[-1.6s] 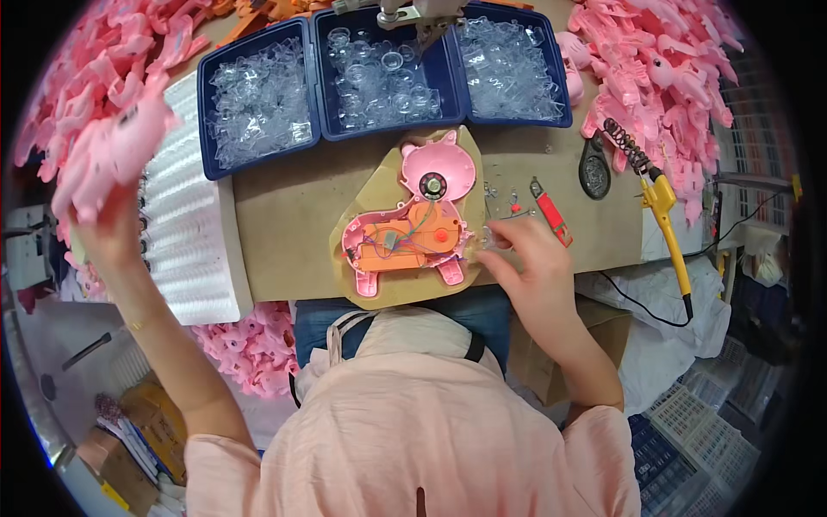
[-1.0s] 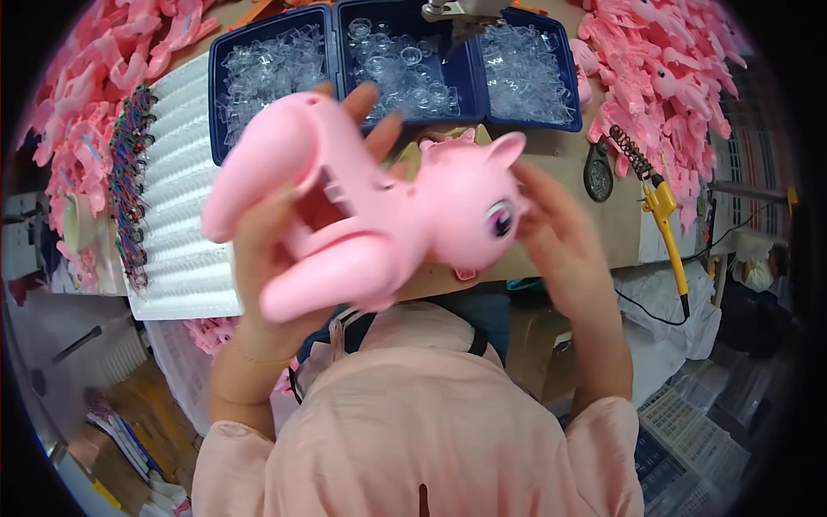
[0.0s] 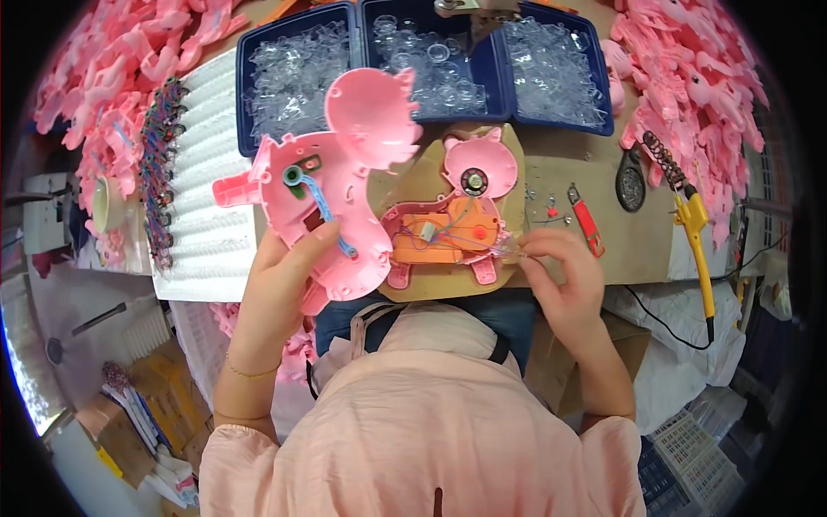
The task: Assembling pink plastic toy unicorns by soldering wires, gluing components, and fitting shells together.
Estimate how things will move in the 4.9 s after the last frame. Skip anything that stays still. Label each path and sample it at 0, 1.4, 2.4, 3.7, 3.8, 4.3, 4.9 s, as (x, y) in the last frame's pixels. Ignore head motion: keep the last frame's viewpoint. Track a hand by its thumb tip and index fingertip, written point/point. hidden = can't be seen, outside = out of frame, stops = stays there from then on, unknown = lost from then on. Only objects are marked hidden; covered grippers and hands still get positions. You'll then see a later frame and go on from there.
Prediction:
pink unicorn shell half with painted eye: (329, 187) (411, 210) (417, 210) (439, 193) (487, 201) (485, 218) (413, 210)
left hand: (328, 224)/(334, 189) (415, 258)/(403, 228) (414, 257)/(404, 229) (379, 242)/(391, 192) (401, 229)/(428, 178) (430, 263)/(430, 231) (426, 294)/(430, 259)
right hand: (524, 259)/(528, 248) (433, 256)/(437, 242) (432, 247)/(435, 236) (568, 170)/(555, 136) (536, 145)/(510, 109) (475, 237)/(454, 185) (422, 236)/(425, 207)

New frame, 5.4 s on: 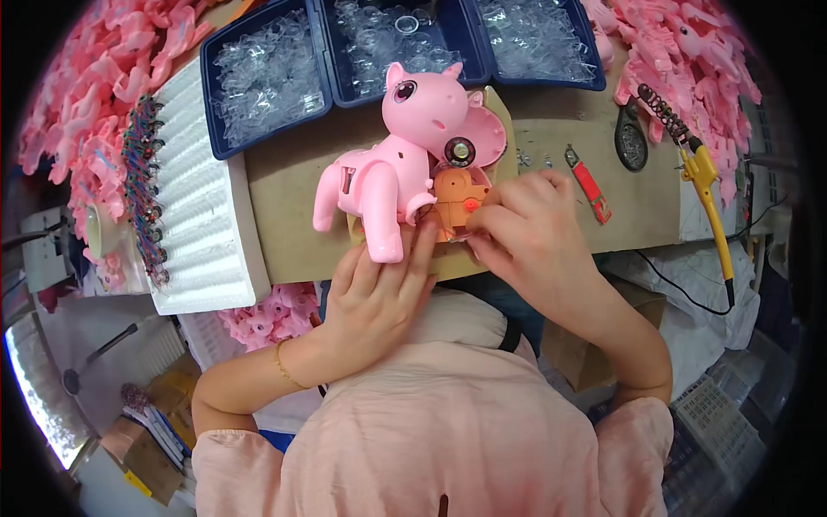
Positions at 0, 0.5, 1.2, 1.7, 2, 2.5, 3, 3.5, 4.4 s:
pink unicorn shell half with painted eye: (394, 162) (388, 167) (395, 168) (396, 170) (413, 108) (462, 163) (479, 186) (488, 190) (444, 212)
left hand: (421, 272)/(426, 224) (417, 267)/(436, 218) (420, 283)/(460, 235) (424, 284)/(453, 236) (427, 293)/(447, 243) (439, 284)/(458, 230) (426, 280)/(442, 230) (436, 278)/(434, 233) (446, 290)/(456, 265)
right hand: (480, 240)/(483, 228) (476, 237)/(483, 227) (522, 209)/(519, 197) (491, 165)/(485, 154) (382, 234)/(378, 210) (455, 201)/(423, 146) (471, 232)/(457, 168) (482, 232)/(463, 176) (472, 255)/(411, 181)

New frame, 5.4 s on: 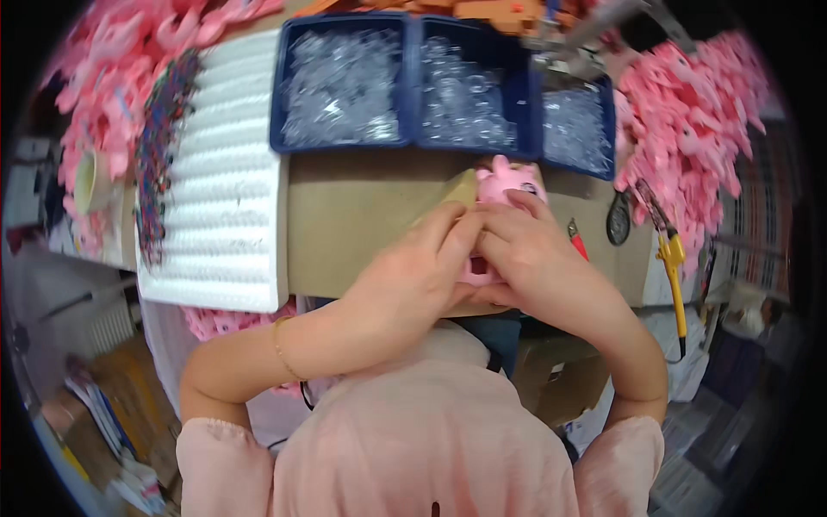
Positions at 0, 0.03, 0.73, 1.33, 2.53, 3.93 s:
black power screwdriver with feed hose: (607, 26) (607, 26) (607, 26) (607, 26) (713, 67) (762, 240)
left hand: (481, 290)/(493, 224) (477, 290)/(493, 222) (478, 293)/(496, 236) (468, 285)/(496, 242) (511, 269)/(513, 208) (480, 254)/(510, 198)
right hand: (495, 291)/(483, 242) (499, 290)/(492, 242) (539, 248)/(534, 249) (502, 167)/(510, 176) unknown

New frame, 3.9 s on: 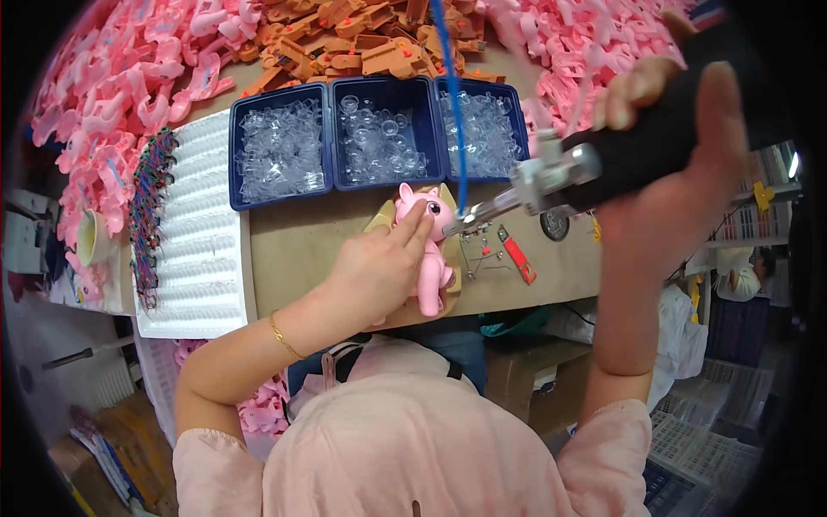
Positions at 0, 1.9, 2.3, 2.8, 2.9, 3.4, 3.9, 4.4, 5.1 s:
black power screwdriver with feed hose: (620, 153) (577, 128) (536, 146) (545, 106) (533, 116) (575, 131) (502, 229) (533, 26) (490, 33)
small clear plastic part: hidden hidden hidden hidden hidden hidden hidden (342, 299) (391, 271)
left hand: (408, 271)/(423, 218) (311, 155)/(313, 156) (303, 148)/(306, 148) (299, 205)/(297, 200) (338, 302)/(334, 288) (391, 355)/(388, 349) (395, 358)/(388, 359) (356, 309)/(365, 280) (386, 305)/(376, 251)
right hand: (714, 60)/(666, 30) (661, 3)/(562, 34) (553, 38)/(497, 37) outside outside unknown

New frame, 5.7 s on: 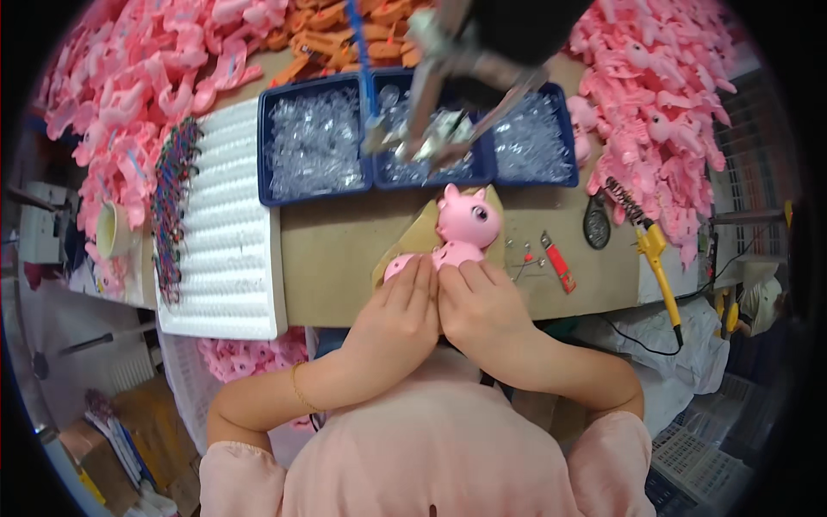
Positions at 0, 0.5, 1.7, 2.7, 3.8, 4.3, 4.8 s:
pink unicorn shell half with painted eye: (455, 252) (463, 257) (365, 305) (354, 303) hidden hidden hidden
pink unicorn shell half with gearbox and speaker: hidden hidden (365, 376) (316, 281) hidden hidden hidden
pink unicorn shell half: hidden hidden hidden hidden hidden (580, 136) (450, 257)
left hand: (420, 316)/(426, 276) (432, 298)/(454, 245) (382, 380)/(364, 308) (345, 365)/(375, 303) (291, 244)/(307, 228) (294, 37)/(266, 25) (246, 225)/(267, 200)
right hand: (457, 313)/(447, 285) (500, 138)/(499, 126) (365, 378)/(379, 283) (415, 323)/(401, 222) (598, 106)/(610, 110) (582, 144)/(590, 152) (500, 283)/(491, 255)

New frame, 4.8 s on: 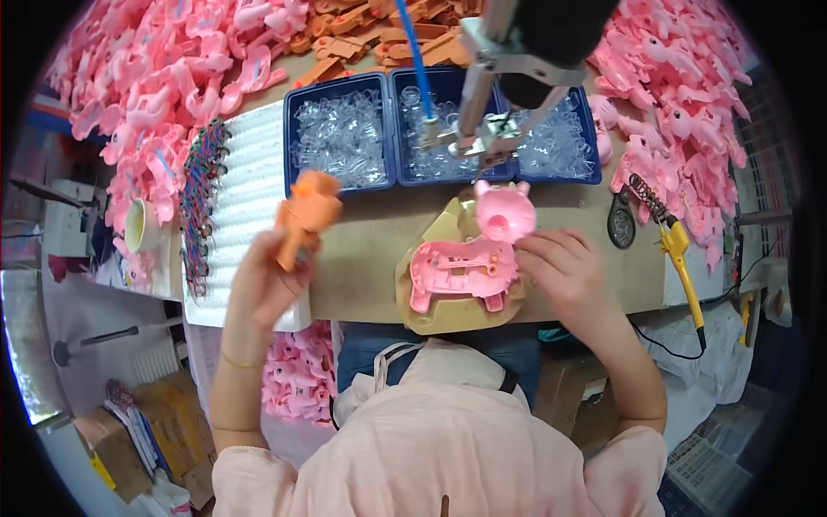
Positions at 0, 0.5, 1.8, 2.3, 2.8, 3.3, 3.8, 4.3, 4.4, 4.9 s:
orange plastic gearbox: (308, 217) (443, 280) (458, 248) (462, 296) (474, 282) (426, 296) stops
colored wire harness with speaker: hidden hidden hidden hidden hidden hidden hidden (246, 283) (304, 287) (390, 276)
left hand: (274, 224)/(296, 200) (436, 305)/(425, 248) (461, 297)/(437, 270) (431, 332)/(453, 281) (485, 307)/(472, 259) (201, 248)/(191, 242) (193, 254)/(188, 250) (207, 263)/(221, 260) (253, 276)/(269, 274) (354, 278)/(365, 266)
right hand: (524, 285)/(516, 257) (480, 298)/(472, 235) (493, 239)/(505, 238) (502, 307)/(508, 256) (529, 271)/(519, 234) (551, 248)/(547, 222) (544, 253)/(534, 242) (428, 347)/(413, 311) (392, 363)/(379, 277) (428, 290)/(424, 251)

